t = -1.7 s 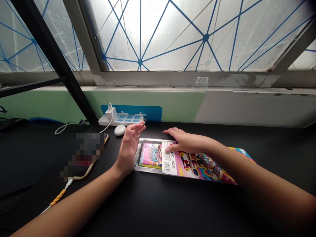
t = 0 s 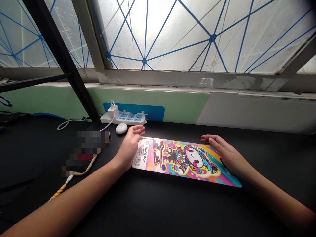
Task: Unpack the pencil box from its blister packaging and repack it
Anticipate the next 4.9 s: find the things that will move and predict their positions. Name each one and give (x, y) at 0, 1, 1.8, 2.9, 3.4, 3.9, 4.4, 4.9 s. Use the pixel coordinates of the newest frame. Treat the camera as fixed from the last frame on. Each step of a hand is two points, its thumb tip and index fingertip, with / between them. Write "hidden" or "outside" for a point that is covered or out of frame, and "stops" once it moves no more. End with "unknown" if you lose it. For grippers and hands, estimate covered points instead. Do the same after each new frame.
colorful printed backing card: (184, 160) (184, 160) (172, 165) (176, 129) (178, 135) (176, 143) (175, 147) (183, 149)
clear plastic blister tray: hidden hidden (172, 152) (175, 144) (178, 140) (176, 156) hidden hidden
green cartoon pencil box: hidden hidden (171, 150) (175, 145) (178, 140) (176, 155) hidden hidden
left hand: (143, 135)/(144, 127) (146, 132)/(145, 127) (158, 142)/(156, 138) (154, 138)/(145, 114) (156, 148)/(148, 134) (153, 149)/(151, 152) (144, 133)/(143, 133) (147, 136)/(146, 131)
right hand: (208, 138)/(202, 138) (202, 149)/(204, 146) (203, 165)/(195, 154) (205, 148)/(210, 128) (208, 147)/(211, 137) (205, 158)/(198, 150) (194, 168)/(185, 156) (163, 171)/(157, 147)

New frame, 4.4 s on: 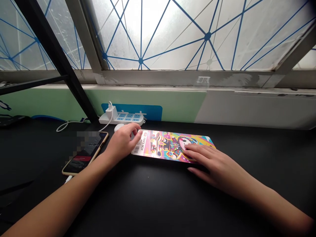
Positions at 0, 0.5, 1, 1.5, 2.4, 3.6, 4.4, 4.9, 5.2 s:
colorful printed backing card: (172, 145) (180, 148) (179, 148) (209, 152) (226, 156) (214, 197) (177, 175) stops
clear plastic blister tray: hidden hidden hidden (143, 144) (165, 146) (168, 143) (175, 142) (177, 143) (178, 145)
left hand: (141, 133)/(141, 132) (145, 136)/(144, 131) (142, 136)/(141, 133) (140, 137)/(139, 135) (134, 133)/(136, 128) (159, 144)/(165, 135) (164, 144)/(170, 136) (164, 150)/(169, 138) (168, 155)/(170, 139)
right hand: (191, 165)/(183, 154) (161, 169)/(154, 146) (145, 178)/(142, 140) (178, 175)/(168, 142) (199, 157)/(185, 144) (173, 219)/(150, 198) (144, 190)/(137, 166) (143, 188)/(140, 167) (145, 185)/(145, 178)

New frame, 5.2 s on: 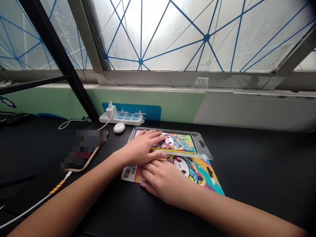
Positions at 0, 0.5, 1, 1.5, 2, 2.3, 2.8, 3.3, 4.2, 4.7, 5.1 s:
colorful printed backing card: (174, 171) (168, 155) stops
green cartoon pencil box: (166, 142) (164, 142) (164, 143) (165, 143) (164, 142) (170, 148) (164, 188) (168, 191) (164, 197) (166, 188) (171, 183)
left hand: (164, 154)/(167, 138) (160, 144)/(165, 138) (160, 144)/(160, 132) (153, 142)/(149, 133) (150, 143)/(150, 129) (150, 147)/(150, 134) (136, 192)/(140, 164) (131, 192)/(133, 156) (127, 166)/(131, 168) (133, 170)/(129, 149) (141, 190)/(136, 159)
right hand: (141, 182)/(141, 175) (174, 143)/(179, 137) (177, 147)/(179, 137) (178, 148)/(183, 138) (181, 144)/(187, 142) (201, 156)/(198, 140) (194, 199)/(187, 186) (202, 194)/(197, 169) (217, 195)/(194, 163) (198, 175)/(190, 174) (202, 173)/(216, 187)

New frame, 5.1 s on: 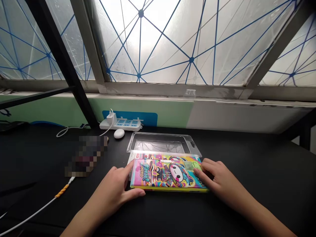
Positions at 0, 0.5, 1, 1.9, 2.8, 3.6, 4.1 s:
green cartoon pencil box: (169, 174) (167, 174) (168, 173) (167, 176) (168, 170) (170, 132) (163, 138)
left hand: (143, 188)/(137, 161) (145, 189)/(139, 164) (147, 189)/(140, 176) (133, 172)/(139, 167) (142, 191)/(134, 153) (153, 142)/(154, 126) (147, 145)/(149, 133)
right hand: (194, 170)/(207, 181) (162, 170)/(161, 162) (158, 165)/(159, 163) outside/(181, 223) (200, 183)/(198, 162) (195, 143)/(197, 130) (186, 146)/(184, 135)

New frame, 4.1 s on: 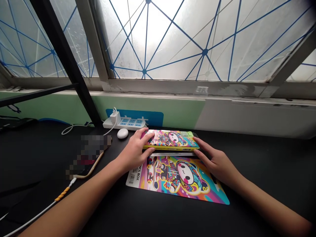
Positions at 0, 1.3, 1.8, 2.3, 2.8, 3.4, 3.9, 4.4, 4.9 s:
colorful printed backing card: (176, 176) (173, 177) (178, 202) (223, 167) (229, 187) (241, 176) (246, 177) (250, 176) (244, 182)
clear plastic blister tray: (169, 151) (170, 141) (169, 138) (164, 147) (171, 154) (174, 157) (175, 157) (178, 157) (174, 161)
green cartoon pencil box: (170, 140) (166, 161) stops
left hand: (152, 147)/(155, 134) (147, 147)/(151, 137) (157, 147)/(158, 140) (158, 150)/(159, 147) (165, 160)/(167, 154) (162, 161)/(165, 154) (163, 163)/(165, 153) (164, 166)/(166, 153) (170, 185)/(170, 154)
right hand: (196, 151)/(193, 138) (183, 175)/(182, 161) (189, 179)/(195, 182) (218, 148)/(221, 155) (201, 154)/(210, 165) (210, 149)/(212, 155) (208, 154)/(214, 159) (212, 152)/(218, 157) (202, 154)/(211, 161)

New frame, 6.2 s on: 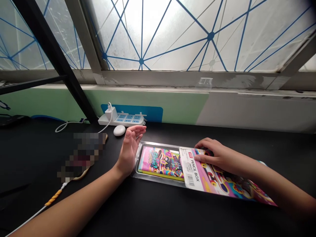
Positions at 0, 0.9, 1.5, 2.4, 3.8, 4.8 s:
colorful printed backing card: (225, 176) (186, 170) (183, 168) (168, 170) (171, 144) (180, 151)
clear plastic blister tray: (168, 165) hidden hidden (171, 154) (171, 152) hidden
green cartoon pencil box: (165, 163) hidden hidden (169, 153) (171, 152) hidden
left hand: (127, 129)/(143, 128) (143, 147)/(145, 132) (146, 138)/(146, 133) (149, 136)/(152, 136) (150, 145)/(149, 146) (144, 142)/(138, 152)
right hand: (193, 156)/(195, 152) (158, 161)/(161, 147) (179, 162)/(189, 150) (184, 167)/(171, 160) (191, 157)/(192, 152) (184, 167)/(183, 150)

